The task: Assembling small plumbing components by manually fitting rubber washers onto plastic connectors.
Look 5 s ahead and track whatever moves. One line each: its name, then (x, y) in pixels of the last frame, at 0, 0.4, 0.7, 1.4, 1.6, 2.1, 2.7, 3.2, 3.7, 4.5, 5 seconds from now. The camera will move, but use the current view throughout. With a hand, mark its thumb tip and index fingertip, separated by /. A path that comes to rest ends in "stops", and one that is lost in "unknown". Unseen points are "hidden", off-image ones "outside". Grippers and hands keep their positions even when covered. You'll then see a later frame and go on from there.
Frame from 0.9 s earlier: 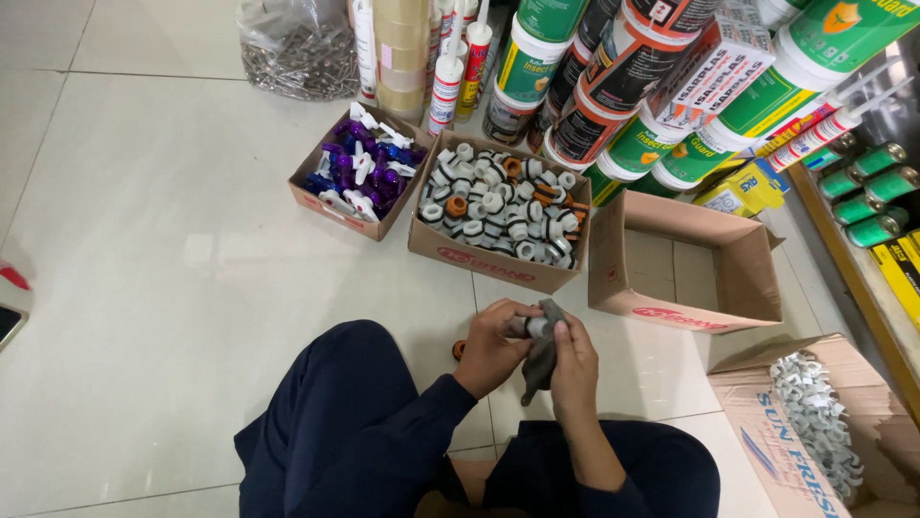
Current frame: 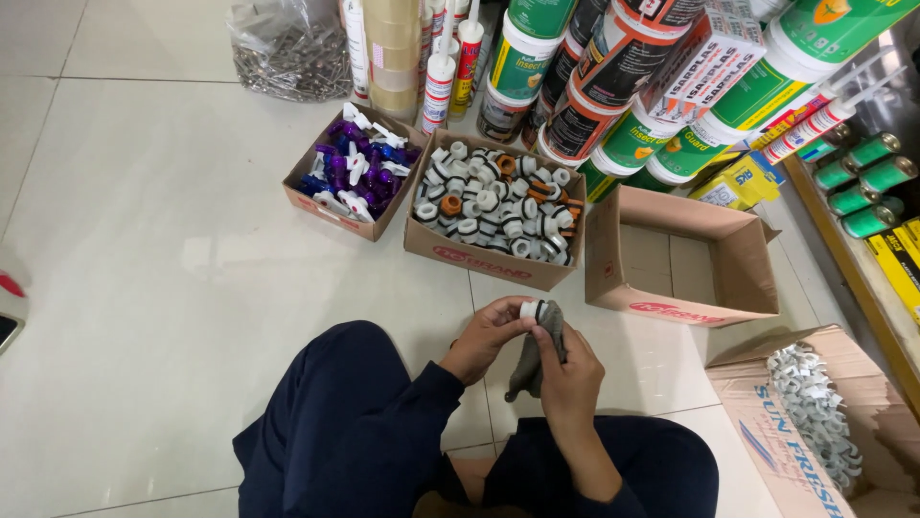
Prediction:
white plastic connector with black washer: (533, 311) (520, 317) (511, 309) (495, 205) hidden hidden hidden hidden hidden hidden hidden
orange plastic connector with black washer: (457, 349) (457, 349) (457, 349) (457, 349) (471, 342) (514, 321) (525, 324) (531, 332) (497, 267) (456, 186) (456, 164)
grey cloth: (533, 355) (545, 346) (535, 366) (538, 391) (536, 392) (543, 383) (531, 368) (542, 364) (526, 332) (525, 404) (514, 411)
left hand: (533, 321)/(539, 304) (513, 299)/(528, 324) (499, 295)/(515, 315) (510, 206)/(508, 210) (487, 343)/(468, 319) (526, 338)/(520, 313) (537, 345)/(525, 309) (541, 351)/(533, 317) (501, 305)/(505, 332) (468, 187)/(446, 176) (370, 213)/(343, 223)
right hand: (536, 328)/(536, 328) (551, 333)/(560, 312) (529, 359)/(527, 345) (541, 375)/(544, 367) (536, 377)/(538, 368) (557, 362)/(554, 354) (547, 315)/(537, 309) (548, 317)/(543, 321) (505, 347)/(503, 317) (533, 374)/(526, 368) (521, 377)/(510, 371)

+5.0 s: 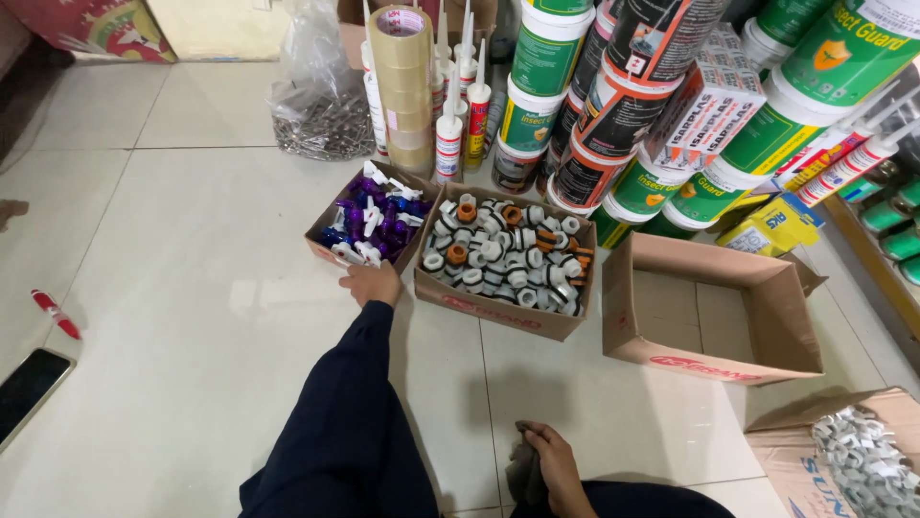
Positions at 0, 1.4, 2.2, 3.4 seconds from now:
grey cloth: (523, 469) (569, 357) (509, 361) hidden
small cardboard box of purple and blue taps: (372, 220) (319, 194) stops
cardboard box of white and orange connectors: (506, 259) (507, 258) (452, 257) (421, 234)
left hand: (382, 261)/(358, 270) (416, 260)/(414, 258) (358, 260)/(358, 264) (391, 286)/(399, 287)
right hand: (531, 431)/(520, 424) (594, 311)/(597, 311) (515, 318)/(526, 314) (614, 339)/(674, 336)

